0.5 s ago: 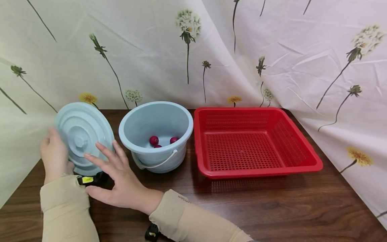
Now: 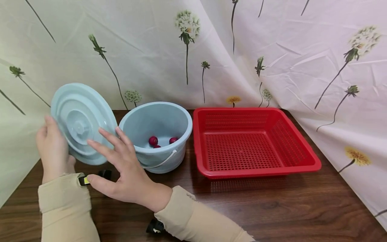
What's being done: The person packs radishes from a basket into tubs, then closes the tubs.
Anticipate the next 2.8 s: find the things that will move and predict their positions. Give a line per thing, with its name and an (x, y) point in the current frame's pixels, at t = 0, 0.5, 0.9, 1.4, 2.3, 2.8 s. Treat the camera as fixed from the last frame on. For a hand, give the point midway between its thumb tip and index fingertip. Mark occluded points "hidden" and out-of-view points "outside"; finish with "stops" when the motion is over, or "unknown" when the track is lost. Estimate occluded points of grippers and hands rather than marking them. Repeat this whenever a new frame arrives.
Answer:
light blue round bucket lid: (83, 125) (98, 118) (113, 115) (136, 113) (156, 116) (156, 120)
right hand: (83, 160) (94, 149) (113, 142) (143, 133) (168, 126) (169, 126)

